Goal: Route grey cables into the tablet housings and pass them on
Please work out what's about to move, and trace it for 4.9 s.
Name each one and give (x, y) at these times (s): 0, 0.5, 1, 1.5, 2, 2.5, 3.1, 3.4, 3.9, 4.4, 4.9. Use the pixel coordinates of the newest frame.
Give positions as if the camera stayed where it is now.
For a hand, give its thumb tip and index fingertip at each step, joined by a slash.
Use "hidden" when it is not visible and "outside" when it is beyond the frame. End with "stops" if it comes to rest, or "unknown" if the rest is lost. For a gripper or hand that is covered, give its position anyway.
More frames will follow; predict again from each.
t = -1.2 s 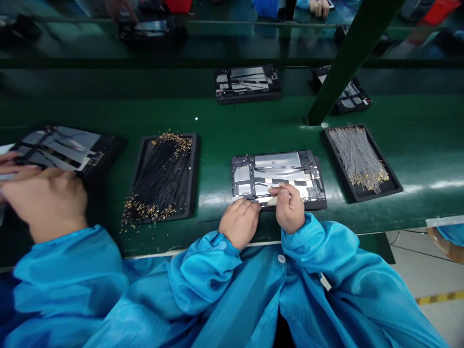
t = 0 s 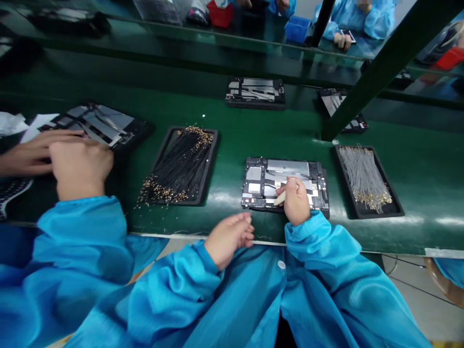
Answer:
cream pointed pressing tool: (281, 198) hidden hidden hidden hidden hidden (325, 218) (319, 207) (316, 208) stops
thin grey cable: hidden hidden hidden (370, 204) (379, 204) (285, 222) (308, 207) (304, 204) stops
left hand: (251, 218)/(251, 218) (264, 217)/(265, 221) (257, 209)/(261, 217) (260, 212)/(262, 216) (265, 216)/(265, 220) (297, 243)/(302, 239) (296, 208)/(294, 209) stops

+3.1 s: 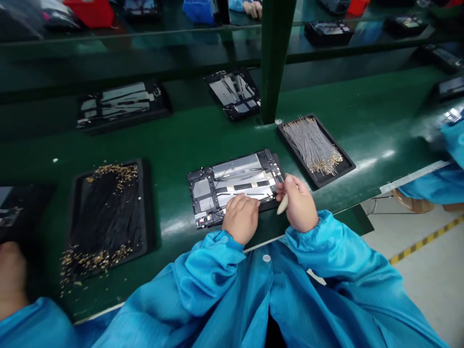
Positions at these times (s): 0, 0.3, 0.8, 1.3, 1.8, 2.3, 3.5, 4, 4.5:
cream pointed pressing tool: (283, 204) (274, 196) stops
right hand: (287, 179)/(282, 178) (285, 185)/(282, 176) (282, 187)/(279, 180) (284, 184)/(280, 180) stops

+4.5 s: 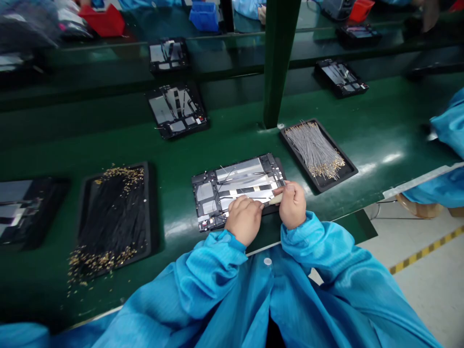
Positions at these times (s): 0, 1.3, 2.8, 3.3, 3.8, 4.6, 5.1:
black tablet housing with silver panels: (240, 191) (243, 200) (205, 100) stops
black tablet housing with silver panels: (177, 109) (177, 109) (85, 68) (229, 190) (238, 187) stops
cream pointed pressing tool: (275, 200) hidden hidden (288, 231) (246, 241) (227, 215) (246, 241)
thin black cable: hidden hidden hidden hidden hidden (209, 212) (228, 226)
left hand: (261, 206)/(262, 208) (210, 215)/(211, 218) (114, 119)/(125, 120) (187, 186)/(192, 185) (138, 198)/(134, 198) (199, 223)/(204, 219) (220, 234)/(228, 228)
right hand: (287, 187)/(281, 185) (292, 197)/(288, 198) unknown

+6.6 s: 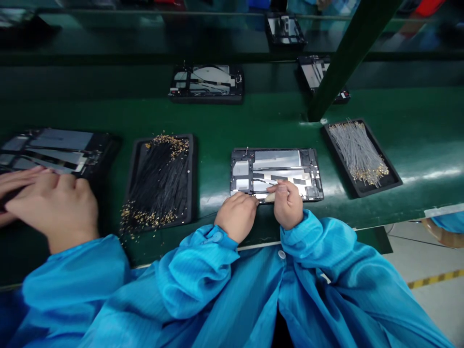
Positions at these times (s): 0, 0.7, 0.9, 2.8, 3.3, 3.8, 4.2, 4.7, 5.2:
cream pointed pressing tool: (269, 198) (265, 191) (274, 189) (285, 187) (301, 189) stops
left hand: (254, 204)/(257, 205) (254, 204)/(257, 206) (255, 210)/(255, 216) (243, 204)/(248, 215) (129, 245)/(118, 233) (100, 227)/(96, 225) (138, 214)/(147, 217) (184, 219)/(179, 221) (176, 208)/(177, 213)
right hand: (278, 187)/(276, 183) (257, 184)/(258, 190) (282, 166)/(275, 171) (268, 176)/(270, 180) (285, 173)/(288, 176) stops

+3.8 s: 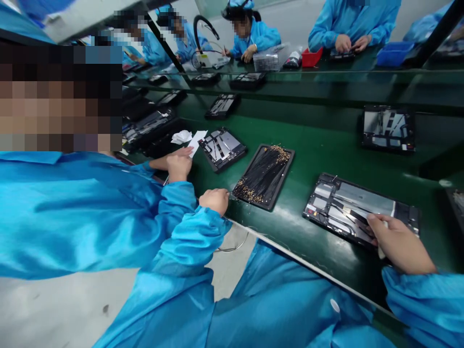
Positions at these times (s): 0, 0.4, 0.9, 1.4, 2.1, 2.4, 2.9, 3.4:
cream pointed pressing tool: (381, 244) (378, 243) (379, 241) (381, 240) hidden hidden hidden (399, 311)
thin grey cable: hidden hidden hidden hidden hidden outside outside (372, 266)
left hand: (230, 185)/(227, 184) (244, 188)/(244, 192) (270, 206)/(262, 206) (266, 196)/(261, 199) (328, 238)/(325, 226) (330, 244)/(325, 232) (353, 276)/(361, 263) (365, 261)/(372, 261)
right hand: (369, 216)/(369, 221) (368, 216)/(367, 221) (370, 217)/(366, 221) (371, 218)/(367, 220) outside outside outside (383, 265)/(373, 268)

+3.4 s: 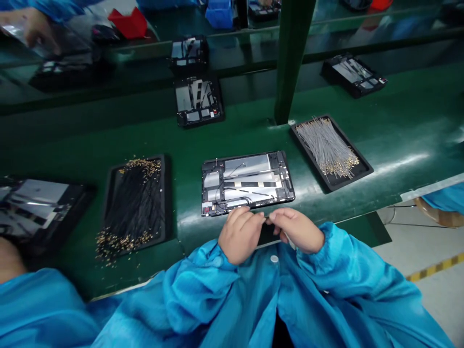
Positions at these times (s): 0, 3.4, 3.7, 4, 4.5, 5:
black tablet housing with silver panels: (198, 101) (144, 86) (134, 67) (248, 179) stops
cream pointed pressing tool: (289, 237) hidden hidden (255, 248) (256, 241) (254, 223)
left hand: (260, 219)/(264, 215) (148, 106)/(154, 110) (128, 95)/(141, 100) (208, 185)/(213, 186) (170, 215)/(158, 205) (175, 187)/(179, 179)

